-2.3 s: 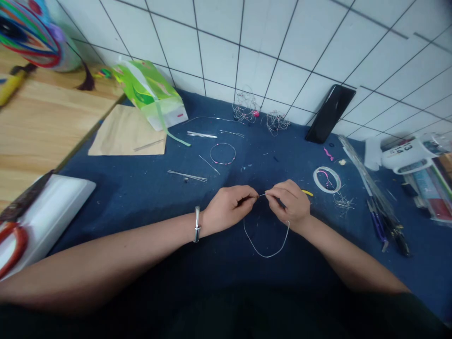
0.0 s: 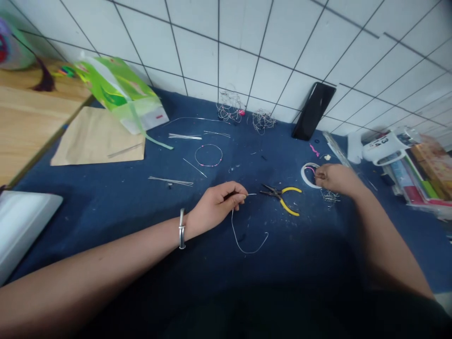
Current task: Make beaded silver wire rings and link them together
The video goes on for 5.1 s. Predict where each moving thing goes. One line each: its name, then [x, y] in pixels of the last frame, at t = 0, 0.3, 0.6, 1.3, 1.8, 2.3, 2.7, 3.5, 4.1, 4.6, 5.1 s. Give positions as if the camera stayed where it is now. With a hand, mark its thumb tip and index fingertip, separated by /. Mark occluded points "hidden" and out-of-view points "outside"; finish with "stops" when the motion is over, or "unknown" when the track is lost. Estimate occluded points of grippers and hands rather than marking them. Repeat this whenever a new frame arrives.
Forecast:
bent silver wire with hooked end: [242, 250] [242, 250] [242, 251] [244, 261] [244, 261] [240, 264] [221, 255] [243, 250] [245, 252] [244, 252] [252, 275]
left hand: [242, 196]/[247, 198] [244, 196]/[247, 199] [243, 194]/[246, 195] [241, 200]/[246, 203] [242, 200]/[248, 202] [243, 201]/[249, 203] [244, 202]/[250, 204] [246, 197]/[248, 197] [247, 197]/[248, 198] [248, 197]/[248, 199] [249, 209]/[252, 211]
right hand: [321, 181]/[323, 182] [325, 178]/[325, 178] [292, 183]/[294, 186] [256, 197]/[258, 201] stops

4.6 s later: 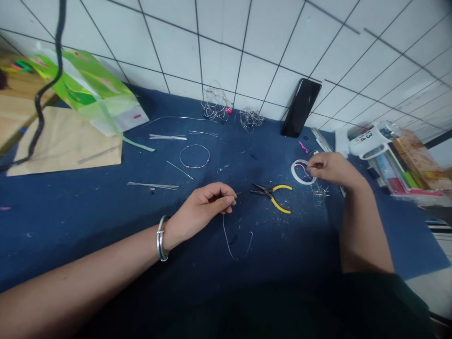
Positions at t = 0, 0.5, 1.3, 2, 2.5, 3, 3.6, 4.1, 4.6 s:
bent silver wire with hooked end: [232, 256] [241, 279] [245, 270] [235, 262] [229, 247] [229, 265] [232, 270] [231, 263] [232, 266]
left hand: [235, 198]/[236, 200] [237, 210]/[240, 212] [235, 210]/[238, 214] [233, 209]/[237, 212] [232, 210]/[236, 214] [235, 207]/[238, 207] stops
right hand: [312, 171]/[311, 172] [250, 204]/[253, 204] [248, 200]/[248, 202] [248, 200]/[243, 200] [248, 201]/[244, 199] [248, 201]/[243, 199] [267, 182]/[262, 179] unknown

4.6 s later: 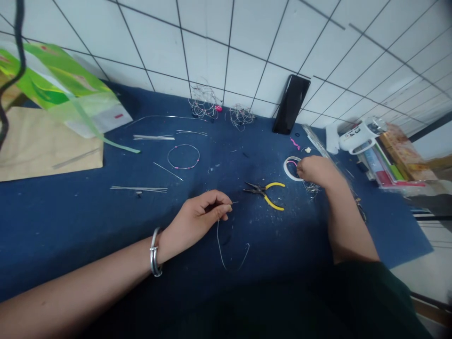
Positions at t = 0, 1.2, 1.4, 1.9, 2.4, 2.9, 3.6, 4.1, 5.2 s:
bent silver wire with hooked end: [225, 266] [224, 267] [225, 267] [224, 267] [224, 268] [225, 267] [233, 270] [231, 272] [224, 272]
right hand: [302, 172]/[304, 174] [308, 172]/[307, 171] [306, 172]/[306, 173] [309, 169]/[308, 169] [302, 170]/[303, 172] [306, 168]/[303, 167] [242, 204]/[240, 204] [242, 205]/[241, 206] [240, 207]/[237, 211]

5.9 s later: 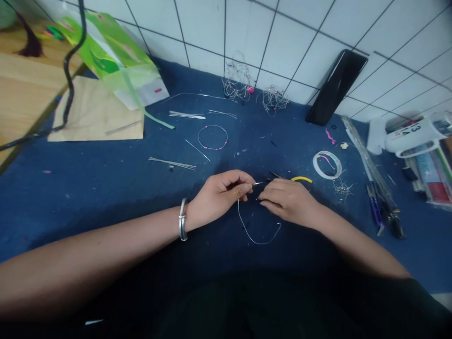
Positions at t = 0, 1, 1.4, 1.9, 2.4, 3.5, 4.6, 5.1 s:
bent silver wire with hooked end: [251, 239] [261, 255] [260, 255] [257, 257] [256, 258] [260, 252] [222, 216] [223, 229]
left hand: [251, 186]/[256, 185] [253, 196]/[258, 198] [253, 194]/[257, 197] [253, 195]/[257, 197] [253, 194]/[257, 198] [251, 194]/[256, 197] [256, 196]/[257, 198] [255, 191]/[260, 188]
right hand: [263, 203]/[258, 201] [266, 183]/[268, 189] [265, 185]/[266, 189] [265, 185]/[266, 190] [266, 185]/[266, 190] [264, 183]/[266, 188] [264, 189]/[262, 188] [339, 160]/[334, 159]

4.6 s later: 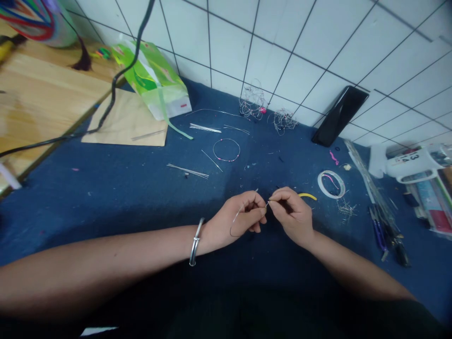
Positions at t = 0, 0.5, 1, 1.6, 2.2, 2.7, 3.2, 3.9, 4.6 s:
bent silver wire with hooked end: [232, 227] [232, 240] [222, 233] [220, 237] [220, 236] [218, 238] [221, 236] [229, 230] [232, 223]
left hand: [266, 210]/[266, 212] [265, 205]/[269, 202] [269, 205]/[271, 206] [269, 207]/[270, 208] [268, 206]/[270, 208] [268, 206]/[270, 209] [269, 207]/[270, 210] [270, 206]/[271, 209] [268, 200]/[270, 204]
right hand: [273, 203]/[272, 202] [344, 182]/[339, 181] [345, 191]/[346, 192] [341, 189]/[342, 189] [344, 188]/[342, 188] unknown

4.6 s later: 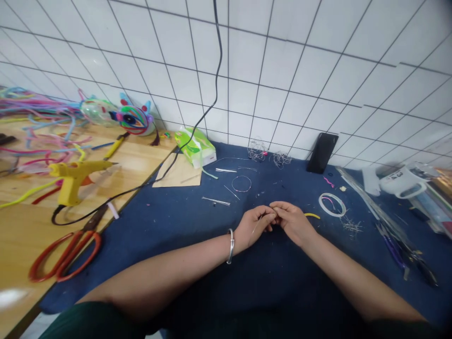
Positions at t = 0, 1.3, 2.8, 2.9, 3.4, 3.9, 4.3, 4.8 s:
bent silver wire with hooked end: [250, 235] [260, 242] [268, 258] [269, 259] [277, 259] [279, 257] [276, 256] [272, 258]
left hand: [274, 215]/[276, 219] [271, 215]/[272, 214] [267, 217]/[267, 218] [267, 216]/[267, 218] [267, 216]/[267, 218] [268, 215]/[267, 218] [267, 216]/[267, 219] [268, 214]/[269, 215]

